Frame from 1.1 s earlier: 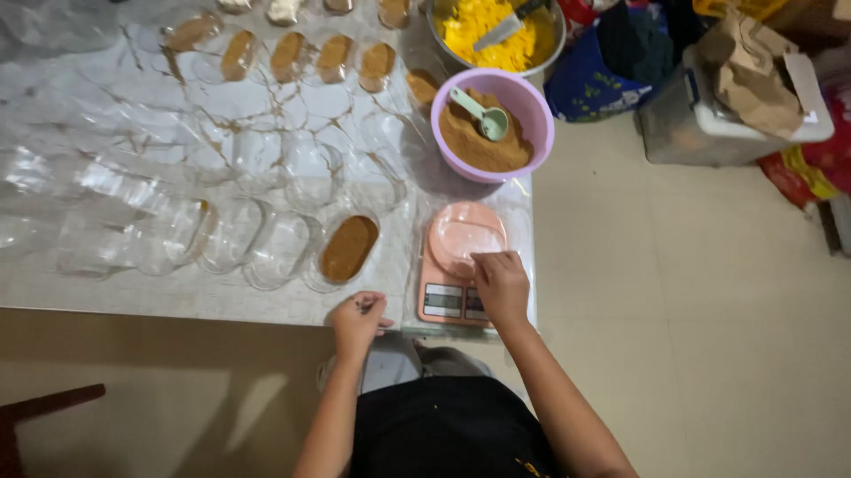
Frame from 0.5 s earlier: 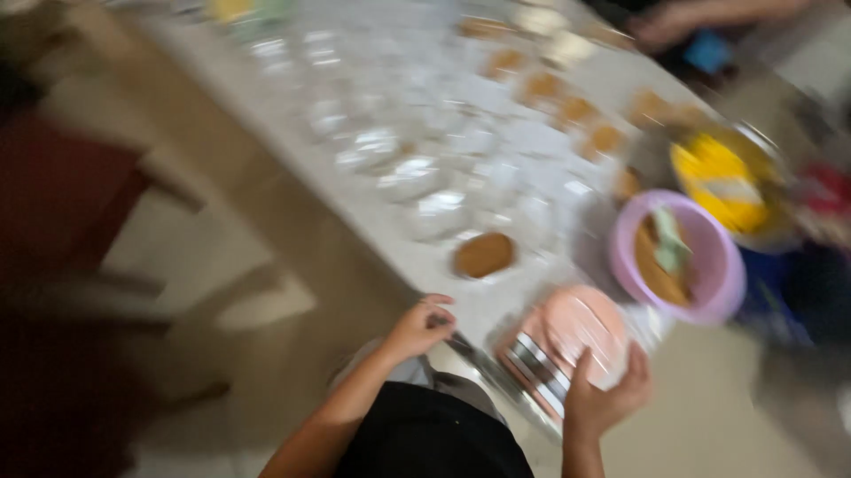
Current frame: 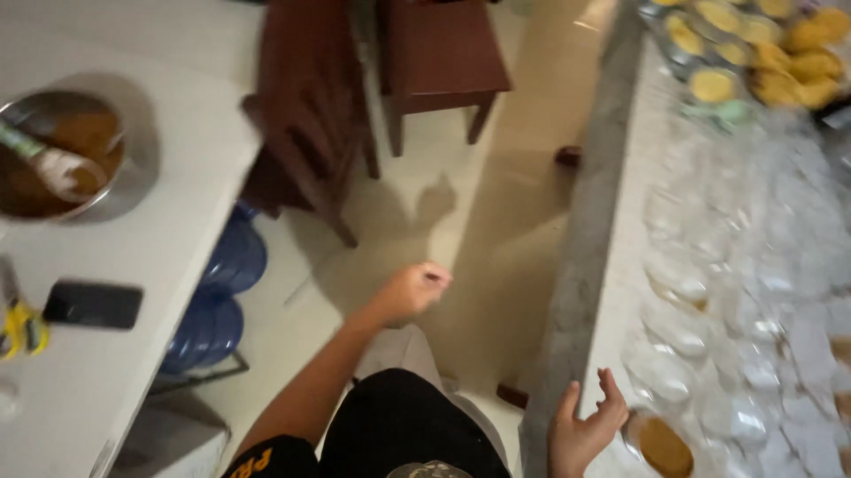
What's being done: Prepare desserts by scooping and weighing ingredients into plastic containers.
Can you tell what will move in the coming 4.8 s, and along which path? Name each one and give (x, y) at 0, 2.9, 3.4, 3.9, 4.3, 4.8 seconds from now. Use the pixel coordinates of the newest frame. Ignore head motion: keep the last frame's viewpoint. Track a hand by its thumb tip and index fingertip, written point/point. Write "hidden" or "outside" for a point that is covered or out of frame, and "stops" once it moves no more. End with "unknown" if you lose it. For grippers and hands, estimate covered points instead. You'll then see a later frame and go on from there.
steel bowl of brown crumbs: (56, 155) (438, 224) (508, 409) outside outside outside
white rice paddle with patterned handle: (53, 165) (457, 241) (512, 437) outside outside outside
small metal spoon: hidden (433, 280) (447, 440) outside outside outside
right hand: (574, 386)/(606, 372) (452, 283)/(450, 280) (435, 474)/(441, 464) outside outside outside

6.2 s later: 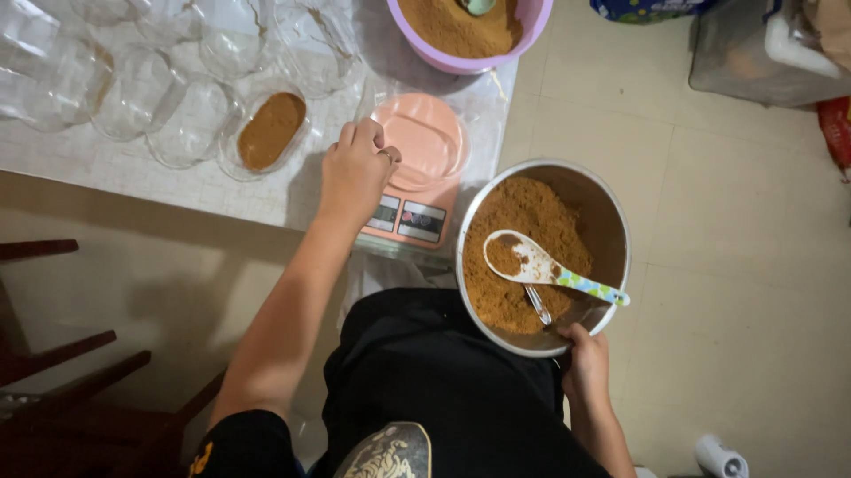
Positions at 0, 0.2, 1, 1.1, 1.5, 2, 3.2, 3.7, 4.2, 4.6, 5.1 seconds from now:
steel bowl of brown crumbs: (543, 258) (541, 257) (548, 255) (548, 255) (535, 257) (533, 260) hidden hidden (453, 305) (257, 224) (219, 185)
white rice paddle with patterned handle: (548, 271) (547, 270) (552, 266) (553, 266) (541, 269) (539, 270) hidden hidden (470, 304) (279, 220) (242, 186)
small metal spoon: (537, 304) (535, 303) (541, 300) (541, 299) (529, 301) (529, 303) hidden hidden (468, 339) (290, 253) (249, 215)
clear oval plastic container: (418, 146) (356, 136) (266, 138) (287, 129) (403, 148) (419, 145) stops
oval plastic container with pressed crumb layer: (270, 130) (270, 130) (270, 130) (270, 130) (270, 130) (270, 130) (291, 107) (298, 87) (296, 75) stops
clear oval plastic container: (190, 122) (190, 122) (190, 122) (190, 122) (190, 122) (190, 122) (217, 92) (239, 62) (249, 55) stops
left hand: (393, 167)/(394, 159) (363, 144)/(357, 137) (269, 181)/(260, 172) (296, 177)/(288, 168) (381, 170)/(378, 164) (340, 193)/(334, 165) (309, 132)/(206, 108) (304, 110)/(207, 68) (221, 176)/(194, 152) (125, 160)/(158, 172) (126, 127)/(133, 162)

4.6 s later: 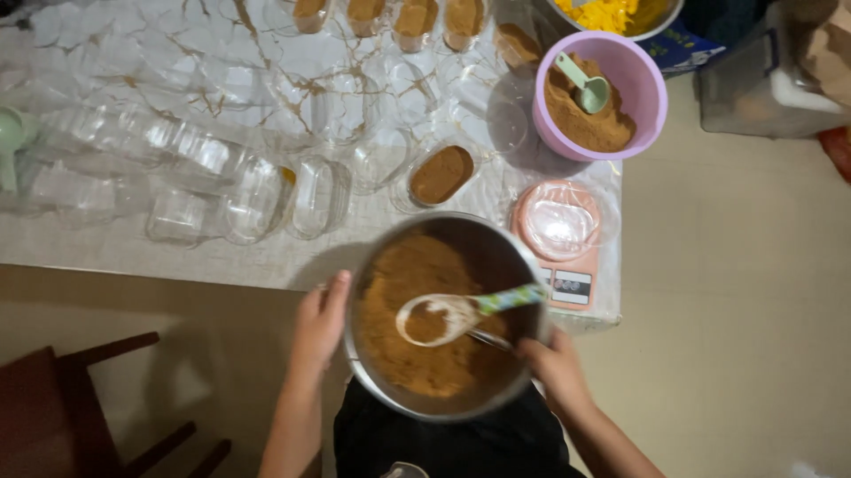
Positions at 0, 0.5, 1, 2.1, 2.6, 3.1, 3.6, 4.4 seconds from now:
steel bowl of brown crumbs: (447, 316) (410, 285) (407, 266) stops
white rice paddle with patterned handle: (468, 309) (432, 283) (424, 277) (433, 297) (449, 267) (397, 256) (432, 243) (417, 260)
small metal spoon: (491, 340) (448, 311) hidden hidden hidden hidden (450, 282) (450, 282)
left hand: (343, 278)/(356, 282) (321, 244)/(323, 274) (312, 253)/(317, 284) (303, 260)/(315, 289) stops
right hand: (523, 348)/(520, 334) (479, 310)/(487, 284) (452, 275)/(444, 265) (461, 309)/(445, 298) (478, 272)/(458, 257) (416, 264)/(408, 253) (460, 267)/(439, 237) (438, 272)/(424, 255)

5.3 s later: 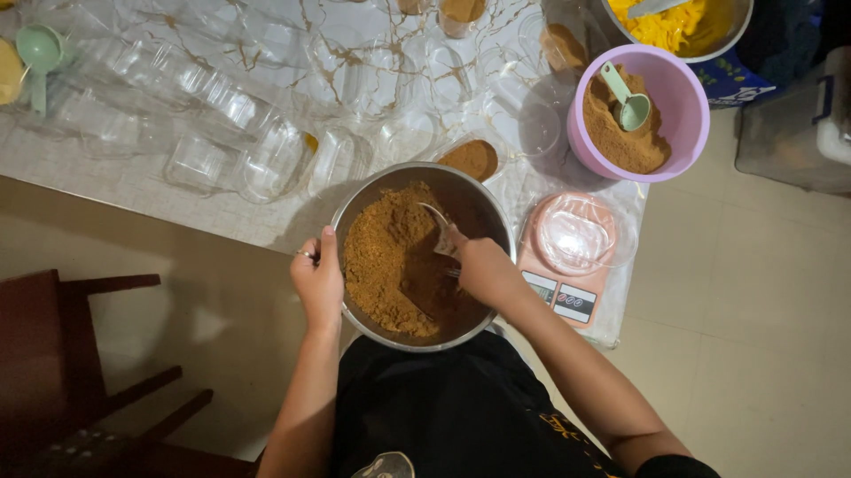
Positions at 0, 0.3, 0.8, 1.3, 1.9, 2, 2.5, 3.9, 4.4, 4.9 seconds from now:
white rice paddle with patterned handle: (448, 239) (436, 239) (423, 261) (502, 277) (548, 266) (545, 265) (572, 261) (641, 243) (652, 231) (641, 248)
right hand: (472, 270)/(455, 221) (454, 266)/(442, 229) (443, 276)/(425, 249) (537, 301)/(515, 260) (587, 289)/(561, 251) (587, 288)/(558, 248) (606, 284)/(585, 250) (670, 262)/(651, 235) (692, 260)/(681, 243) (680, 264)/(669, 252)

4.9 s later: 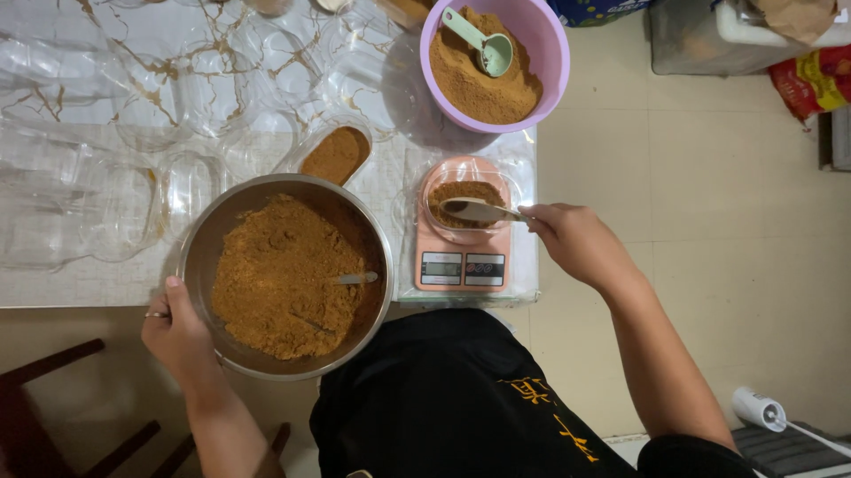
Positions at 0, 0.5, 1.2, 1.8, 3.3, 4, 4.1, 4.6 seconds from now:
white rice paddle with patterned handle: (495, 212) (488, 209) (521, 189) (488, 194) (267, 245) (287, 223) (284, 216) (279, 259)
left hand: (170, 283)/(192, 308) (167, 285)/(190, 309) (167, 285)/(187, 317) (164, 283)/(186, 308) (161, 273)/(182, 297) (180, 274)/(176, 263) (177, 274)/(176, 265) (171, 274)/(172, 269)
right hand: (532, 222)/(524, 209) (532, 221)/(521, 207) (561, 214)/(555, 196) (532, 219)/(529, 186) (318, 273)/(285, 242) (323, 235)/(307, 214) (320, 230)/(306, 218) (309, 290)/(289, 269)

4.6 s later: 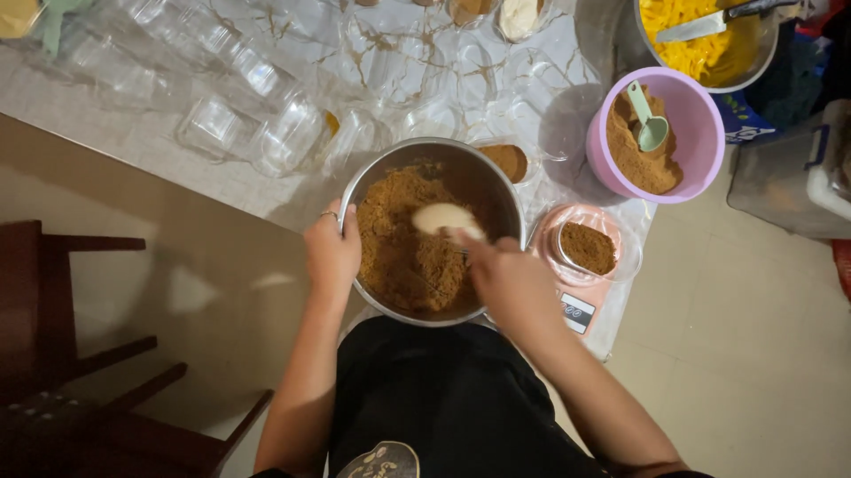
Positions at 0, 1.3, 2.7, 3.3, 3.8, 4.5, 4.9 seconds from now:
white rice paddle with patterned handle: (460, 226) (413, 264) (530, 227) (524, 244) (545, 237) (540, 233) (523, 239)
left hand: (351, 206)/(347, 202) (346, 203)/(346, 202) (447, 277)/(445, 273) (412, 220)/(406, 188) (485, 250)/(481, 241) (482, 254)/(483, 243) (419, 233)/(410, 225)
right hand: (478, 261)/(462, 237) (438, 278)/(427, 263) (567, 260)/(559, 231) (559, 277)/(549, 246) (577, 274)/(568, 244) (572, 269)/(565, 240) (555, 274)/(547, 245)

